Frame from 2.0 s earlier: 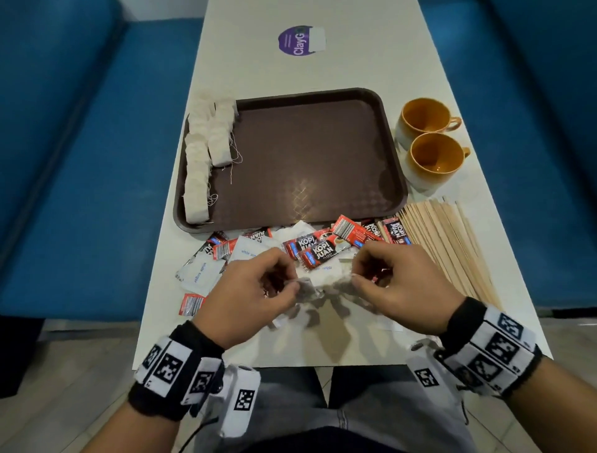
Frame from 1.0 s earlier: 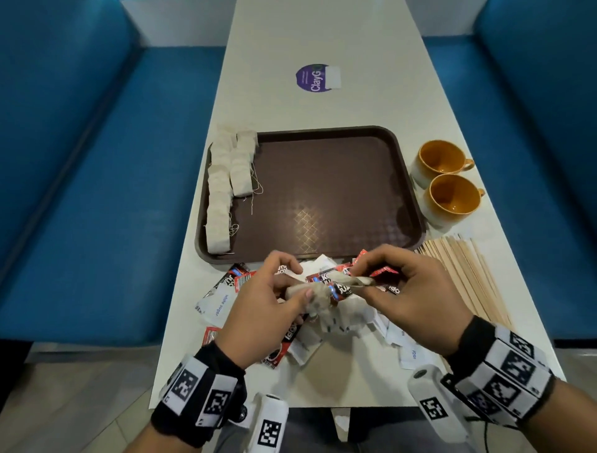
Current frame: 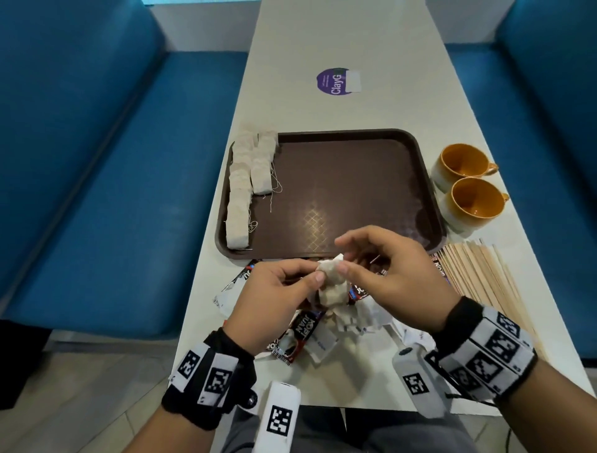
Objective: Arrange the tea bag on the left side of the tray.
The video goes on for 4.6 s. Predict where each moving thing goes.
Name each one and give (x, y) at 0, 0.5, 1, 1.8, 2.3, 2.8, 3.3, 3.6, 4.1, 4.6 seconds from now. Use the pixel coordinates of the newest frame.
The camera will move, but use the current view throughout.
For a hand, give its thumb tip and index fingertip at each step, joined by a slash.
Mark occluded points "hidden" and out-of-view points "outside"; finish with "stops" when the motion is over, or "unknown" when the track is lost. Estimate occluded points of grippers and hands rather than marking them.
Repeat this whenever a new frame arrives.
white tea bag: (334, 290) (343, 272) (331, 275) (324, 285) (313, 279) (297, 250) (337, 221) (323, 220) (274, 186) (261, 197)
white tea bag: (329, 270) (308, 268) (314, 262) (314, 265) (312, 255) hidden hidden hidden hidden hidden
left hand: (317, 273)/(328, 267) (302, 276)/(300, 255) (307, 265)/(313, 260) (310, 268)/(317, 261) (308, 267)/(306, 253) (285, 259)/(283, 251) (294, 317)/(300, 291) (274, 301)/(278, 280) (276, 275)/(275, 254) (260, 253)/(244, 217)
right hand: (338, 266)/(339, 248) (350, 259)/(348, 259) (340, 266)/(338, 263) (327, 270)/(326, 265) (318, 272)/(318, 258) (306, 242)/(311, 238) (347, 214)/(351, 208) (331, 213)/(335, 208) (279, 182)/(284, 177) (263, 189)/(269, 185)

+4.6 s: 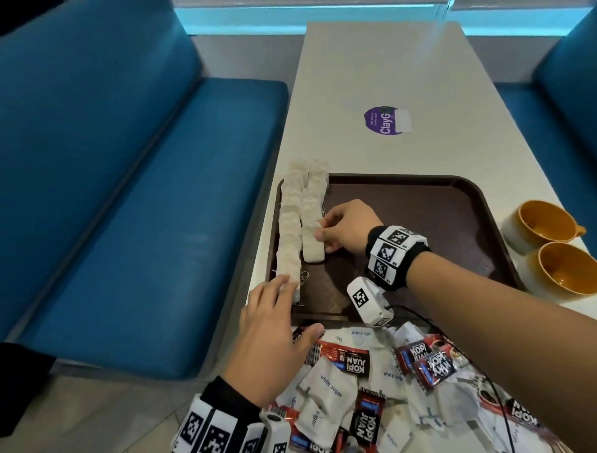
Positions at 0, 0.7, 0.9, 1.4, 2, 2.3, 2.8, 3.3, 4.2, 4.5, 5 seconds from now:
white tea bag: hidden hidden hidden hidden hidden hidden (452, 393) (395, 383) (474, 402) outside (431, 452)
red and black coffee sachet: (366, 420) (366, 420) (366, 420) (366, 420) (366, 420) (366, 420) (366, 420) (366, 420) outside (362, 431) hidden
pile of sugar and coffee packets: (392, 388) (392, 388) (392, 388) (392, 388) (392, 388) (385, 372) outside stops
left hand: (321, 318)/(301, 273) (309, 254)/(281, 215) (312, 252)/(286, 215) (308, 267)/(284, 227) (418, 392)/(416, 381) (444, 436)/(467, 413) (428, 375)/(449, 378) (369, 370)/(380, 371) outside/(379, 397) (358, 446)/(374, 410) (396, 425)/(394, 410)
right hand: (316, 237)/(322, 232) (323, 213)/(326, 186) (318, 210)/(321, 175) (324, 233)/(322, 216) (487, 401)/(482, 386) (459, 452)/(458, 403) (504, 392)/(506, 380) (490, 421)/(492, 407) (495, 404)/(488, 393) outside (427, 446)/(438, 444)

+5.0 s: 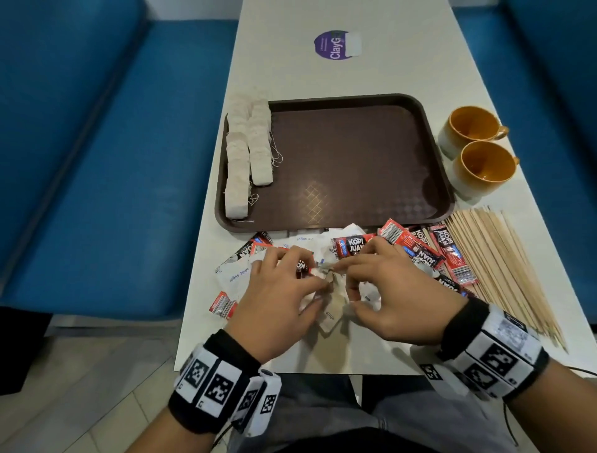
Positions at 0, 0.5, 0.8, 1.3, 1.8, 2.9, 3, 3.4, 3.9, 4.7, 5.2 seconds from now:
white tea bag: (353, 311) (354, 307) (354, 299) (348, 280) (338, 273) (366, 248) (353, 271) (347, 281) (335, 266) (342, 253) (333, 264)
white tea bag: hidden (329, 268) (330, 268) (330, 273) (325, 251) (302, 243) (309, 241) (340, 264) (321, 239) (331, 235) (326, 236)
left hand: (327, 299)/(329, 290) (327, 285)/(318, 277) (319, 282)/(317, 287) (326, 271)/(325, 273) (311, 251)/(311, 243) (290, 242)/(287, 226) (297, 239)/(293, 228) (331, 261)/(348, 254) (317, 246)/(307, 245) (320, 247)/(322, 239) (321, 242)/(313, 223)
right hand: (350, 308)/(358, 305) (351, 303)/(361, 301) (350, 296)/(361, 292) (355, 275)/(356, 275) (340, 267)/(347, 266) (370, 250)/(372, 249) (360, 268)/(363, 268) (352, 280)/(352, 280) (355, 267)/(350, 262) (350, 242)/(349, 235) (336, 252)/(346, 239)

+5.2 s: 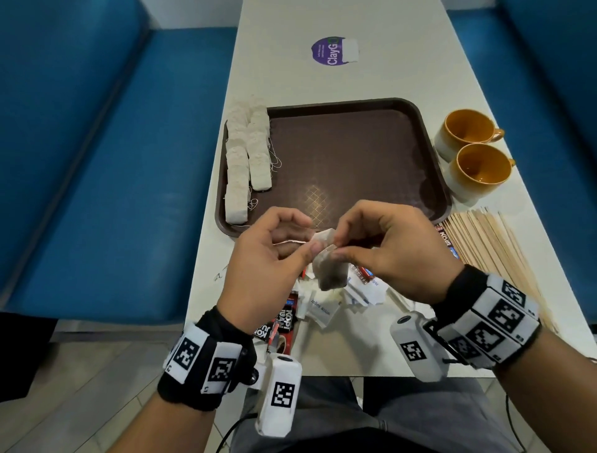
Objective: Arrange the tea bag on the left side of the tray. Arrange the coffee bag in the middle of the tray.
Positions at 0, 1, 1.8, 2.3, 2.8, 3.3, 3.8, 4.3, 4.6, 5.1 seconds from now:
white tea bag: (330, 268) (306, 252) (302, 244) (300, 239) (267, 196) (260, 200) (259, 201) (259, 208) stops
white tea bag: (323, 240) (302, 225) (296, 217) (294, 214) hidden hidden hidden hidden hidden hidden
pile of sugar and coffee packets: (336, 297) (336, 297) (336, 297) (336, 297) (336, 297) (336, 297) (336, 297) (336, 297) (336, 297) (332, 276)
left hand: (318, 246)/(310, 228) (289, 236)/(292, 226) (290, 232)/(286, 219) (294, 230)/(285, 211) (249, 200)/(241, 192) (252, 212)/(250, 199) (261, 224)/(264, 208) (248, 218)/(248, 203) (249, 271)/(252, 262) (296, 331)/(298, 273)
right hand: (333, 256)/(342, 243) (314, 246)/(312, 223) (307, 240)/(314, 219) (304, 236)/(307, 207) (268, 188)/(276, 187) (261, 192)/(268, 188) (263, 174)/(268, 179) (269, 172)/(275, 174) (314, 246)/(319, 241) (385, 270)/(392, 235)

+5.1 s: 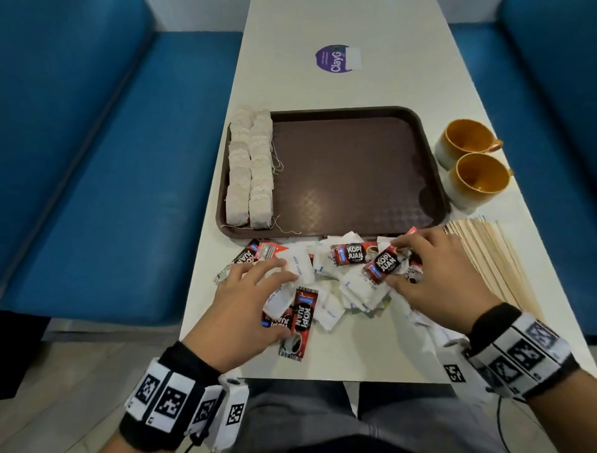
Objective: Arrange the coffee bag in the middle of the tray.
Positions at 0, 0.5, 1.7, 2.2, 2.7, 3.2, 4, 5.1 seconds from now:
red and black coffee sachet: (298, 322) (298, 322) (298, 322) (298, 322) (298, 322) (298, 322) (298, 322) (300, 347)
red and black coffee sachet: (385, 262) (352, 290) (336, 302) (338, 291) (331, 273) (324, 244) (324, 244) hidden
pile of sugar and coffee packets: (331, 280) (344, 277) (314, 288) (310, 291) (314, 287) (314, 284) (299, 286) (347, 286)
left hand: (295, 334)/(298, 276) (351, 301)/(351, 243) (244, 291)/(254, 267) (237, 323)/(231, 283) (263, 332)/(266, 287) (229, 283)/(234, 275) (263, 324)/(266, 272) (318, 380)/(341, 277)
right hand: (384, 276)/(392, 241) (364, 312)/(356, 275) (339, 305)/(327, 272) (366, 266)/(366, 242) (359, 305)/(349, 271) (384, 256)/(370, 240) (333, 282)/(325, 243) (376, 307)/(371, 266)

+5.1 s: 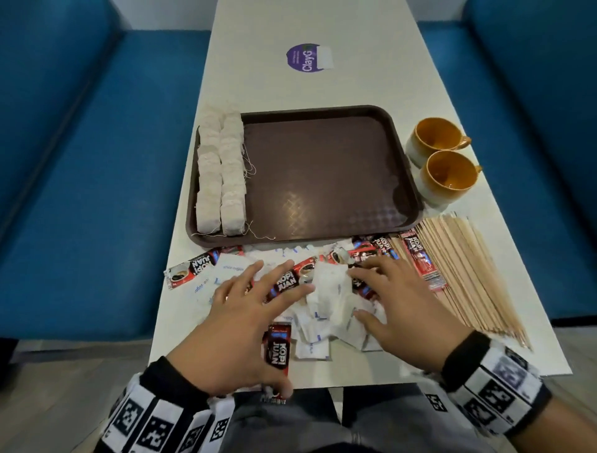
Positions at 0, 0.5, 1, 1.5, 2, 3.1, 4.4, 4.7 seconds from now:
red and black coffee sachet: (422, 259) (418, 252) (419, 249) (316, 281) (307, 270) (292, 263) (301, 212) (279, 197)
red and black coffee sachet: (277, 357) (279, 318) (281, 312) (281, 312) (278, 307) (281, 296) (269, 229) (254, 214)
pile of sugar and coffee packets: (317, 294) (339, 293) (317, 306) (285, 337) stops
left hand: (296, 390)/(315, 282) (291, 341)/(303, 263) (235, 366)/(214, 330) (249, 329)/(237, 316) (278, 298)/(276, 262) (276, 271)/(268, 248) (273, 234)/(268, 219) (257, 216)/(253, 201)
right hand: (353, 310)/(347, 268) (417, 261)/(431, 241) (414, 263)/(424, 261) (323, 299)/(323, 290) (323, 289)/(322, 269) (309, 258)/(310, 218) (333, 210)/(323, 199) (303, 200)/(306, 194)

